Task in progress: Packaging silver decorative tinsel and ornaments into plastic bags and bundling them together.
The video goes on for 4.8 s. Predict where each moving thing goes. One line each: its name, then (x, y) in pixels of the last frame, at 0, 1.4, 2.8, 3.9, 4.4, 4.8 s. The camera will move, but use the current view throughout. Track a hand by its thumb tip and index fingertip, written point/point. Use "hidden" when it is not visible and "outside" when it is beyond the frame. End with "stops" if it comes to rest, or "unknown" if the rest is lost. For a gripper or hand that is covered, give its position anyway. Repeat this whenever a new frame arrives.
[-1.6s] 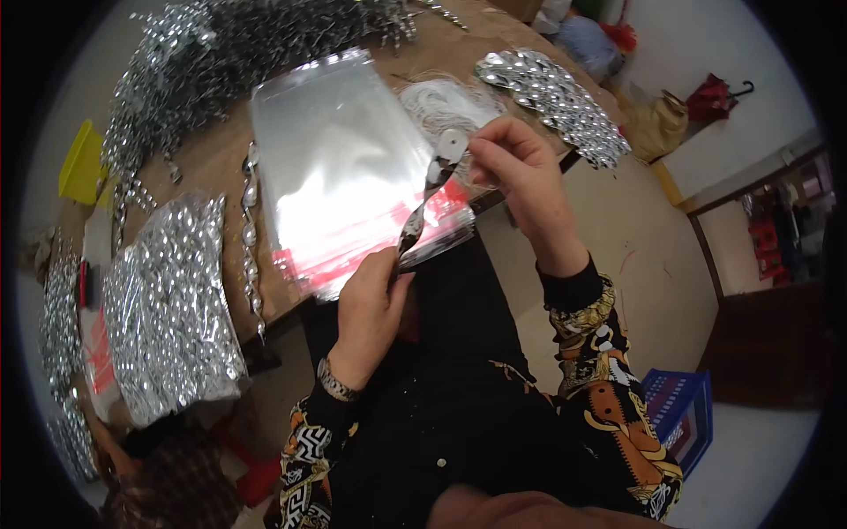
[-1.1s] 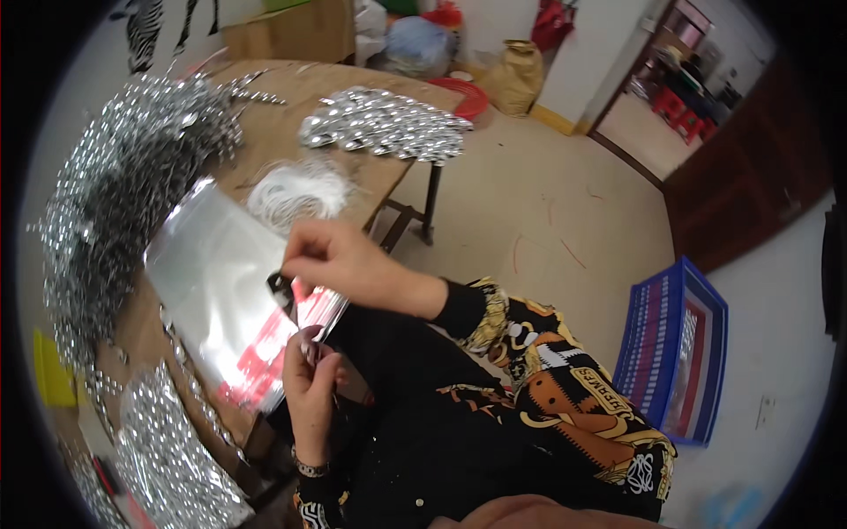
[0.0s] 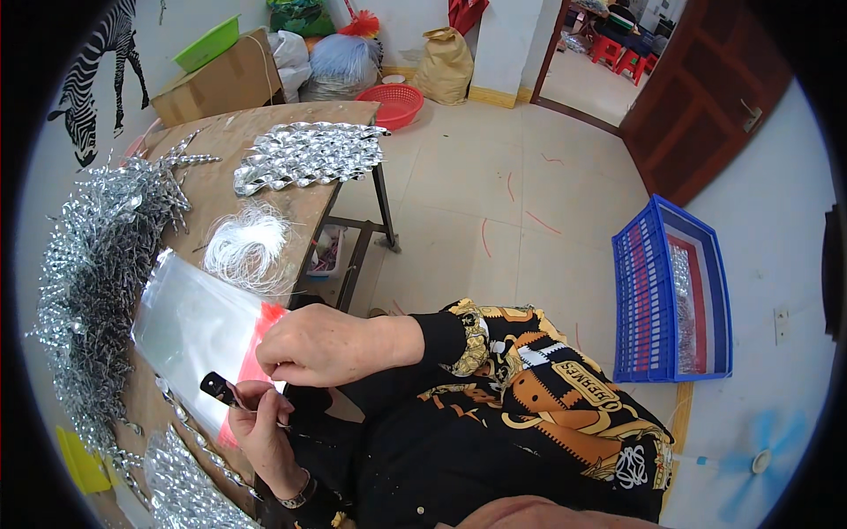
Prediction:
twisted silver icicle ornament: (242, 403) (258, 393) (297, 368) (301, 355) (313, 355) (310, 349)
thin white string: (251, 401) (286, 374) (299, 355) (293, 336) (308, 343) (310, 344)
left hand: (268, 389)/(264, 387) (283, 380)/(279, 371) (296, 366)/(301, 352) (314, 362)/(307, 349) stops
right hand: (282, 374)/(283, 365) (299, 369)/(298, 365) (290, 333)/(291, 334) (288, 323)/(284, 321) (306, 333)/(301, 329) (309, 335)/(303, 328)

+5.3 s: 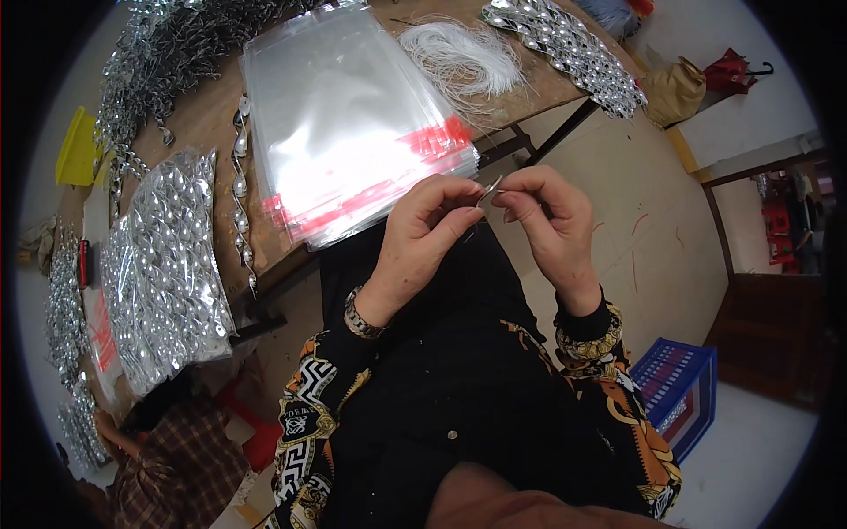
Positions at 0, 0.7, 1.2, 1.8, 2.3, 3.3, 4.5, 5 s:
twisted silver icicle ornament: (482, 200) (483, 203) (487, 210) (481, 208) (457, 191) (387, 237) (391, 258) (392, 266)
thin white string: (484, 198) (477, 221) (483, 219) (476, 225) (464, 207) (422, 196) (414, 188) (422, 179)
left hand: (474, 213)/(478, 191) (475, 215)/(477, 194) (477, 219)/(483, 202) (473, 202)/(482, 190) (450, 176)/(453, 175) (325, 161)/(336, 157) (382, 170)/(380, 137) (410, 186)/(418, 174)
right hand: (506, 194)/(501, 191) (507, 197)/(504, 180) (504, 199)/(500, 185) (494, 199)/(492, 192) (473, 181)/(471, 175) (506, 196)/(493, 188) (431, 178)/(413, 151) (431, 174)/(428, 174)

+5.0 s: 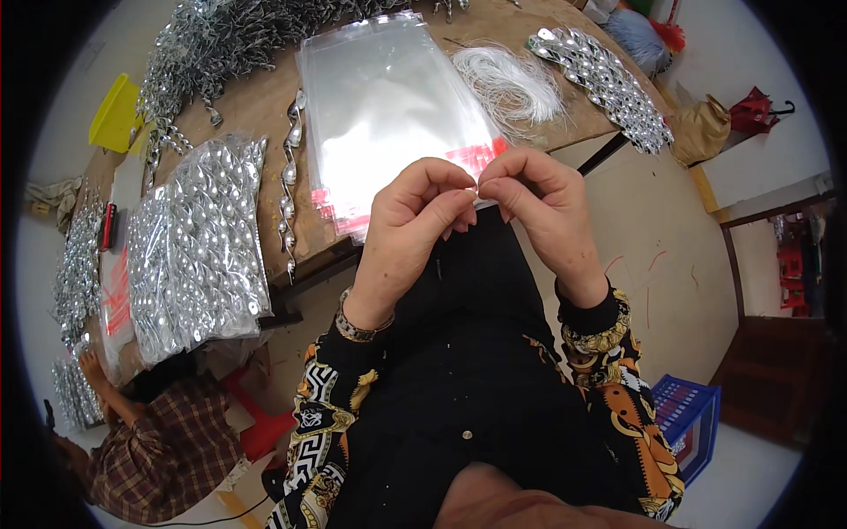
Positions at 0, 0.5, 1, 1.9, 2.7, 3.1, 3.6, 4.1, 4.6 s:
thin white string: (475, 189) (477, 193) (480, 191) (487, 177) (486, 185) (481, 176) (489, 179) (489, 181) (497, 185)
left hand: (465, 193)/(472, 184) (464, 188)/(473, 188) (467, 189)/(476, 189) (473, 187)/(479, 176) (476, 187)/(489, 188) (470, 184)/(483, 191) (478, 191)/(489, 198) (480, 192)/(491, 199) (480, 189)/(488, 189)
right hand: (484, 185)/(482, 185) (485, 195)/(474, 169) (487, 196)/(477, 175) (496, 184)/(491, 178) (497, 180)/(486, 174) (512, 171)/(485, 161) (504, 167)/(483, 157) (497, 175)/(491, 174) (511, 176)/(507, 177)

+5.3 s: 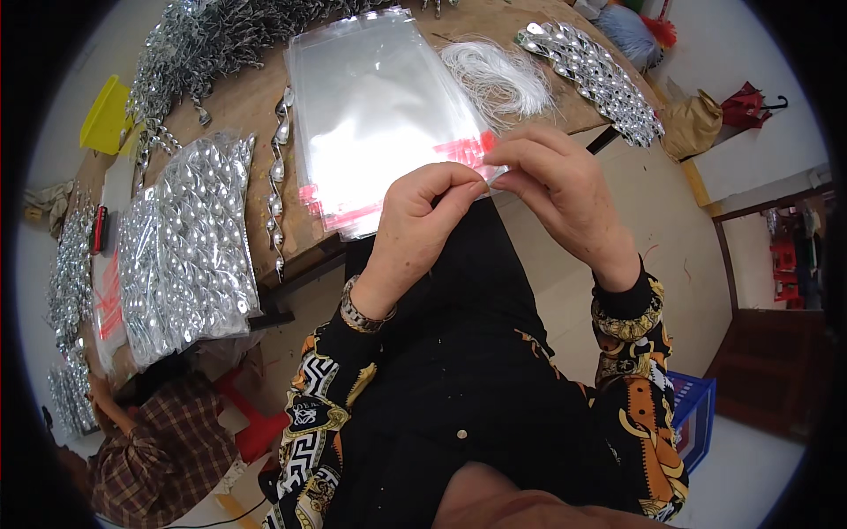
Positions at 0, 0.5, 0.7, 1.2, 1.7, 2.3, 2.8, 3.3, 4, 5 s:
thin white string: (490, 185) (492, 183) (497, 165) (484, 173) (478, 191) (485, 196) stops
left hand: (474, 188)/(479, 187) (471, 183)/(479, 181) (462, 175)/(470, 174) (469, 183)/(476, 182) (475, 189)/(483, 188) (472, 189)/(483, 193) (484, 202)/(492, 208) stops
right hand: (508, 173)/(496, 153) (513, 178)/(510, 183) (523, 172)/(517, 174) (502, 198)/(505, 196) (491, 219)/(490, 214) (502, 199)/(501, 196) (503, 189)/(499, 187) (510, 185)/(507, 180) (502, 197)/(500, 191) (502, 195)/(502, 191)

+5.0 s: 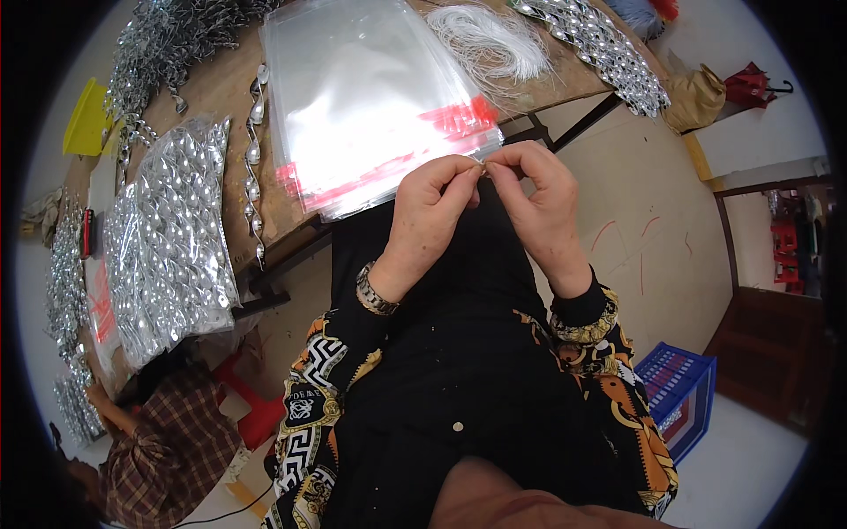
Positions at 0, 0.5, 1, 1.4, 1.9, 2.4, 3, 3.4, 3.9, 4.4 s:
twisted silver icicle ornament: hidden hidden hidden hidden hidden hidden (431, 249) (433, 227) (439, 205) (635, 57)
thin white string: (482, 164) (487, 164) (517, 153) (525, 168) (521, 146) (496, 155) (523, 148) (418, 171) (376, 113) hidden
left hand: (473, 173)/(481, 178) (474, 171)/(486, 177) (460, 172)/(468, 182) (504, 187)/(504, 199) (450, 171)/(463, 182) (459, 162)/(470, 176) (450, 183)/(464, 197) (426, 130)/(446, 137) (313, 65)/(356, 47) (396, 118)/(410, 97)
right hand: (497, 166)/(496, 161) (503, 157)/(495, 157) (601, 121)/(596, 116) (572, 120)/(564, 105) (604, 96)/(600, 81) (527, 152)/(521, 136) (594, 113)/(594, 115) (461, 203)/(456, 187) (446, 218)/(437, 210) (645, 70)/(646, 71)

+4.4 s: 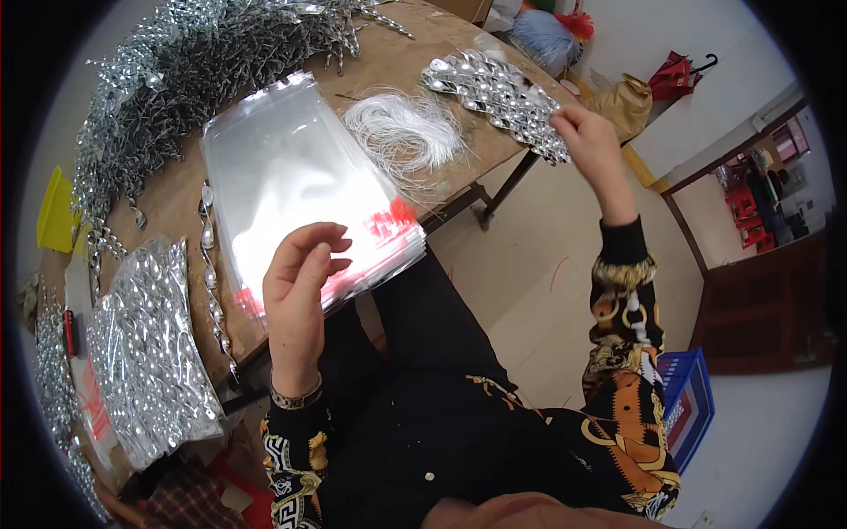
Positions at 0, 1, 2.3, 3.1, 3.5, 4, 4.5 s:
twisted silver icicle ornament: (545, 108) (528, 88) hidden hidden hidden hidden hidden
twisted silver icicle ornament: (210, 279) (210, 279) (200, 259) (383, 311) (369, 313) (332, 315) (348, 314)
left hand: (321, 247)/(331, 223) (271, 277)/(264, 259) (210, 286)/(198, 256) (353, 319)/(364, 284) (339, 302)/(351, 253) (320, 279)/(334, 266) (356, 279)/(366, 267)
right hand: (556, 120)/(558, 119) (531, 76)/(534, 72) (381, 247)/(373, 241) (415, 283)/(408, 273) (410, 329)/(413, 317) (450, 191)/(451, 184) (426, 174)/(429, 169)

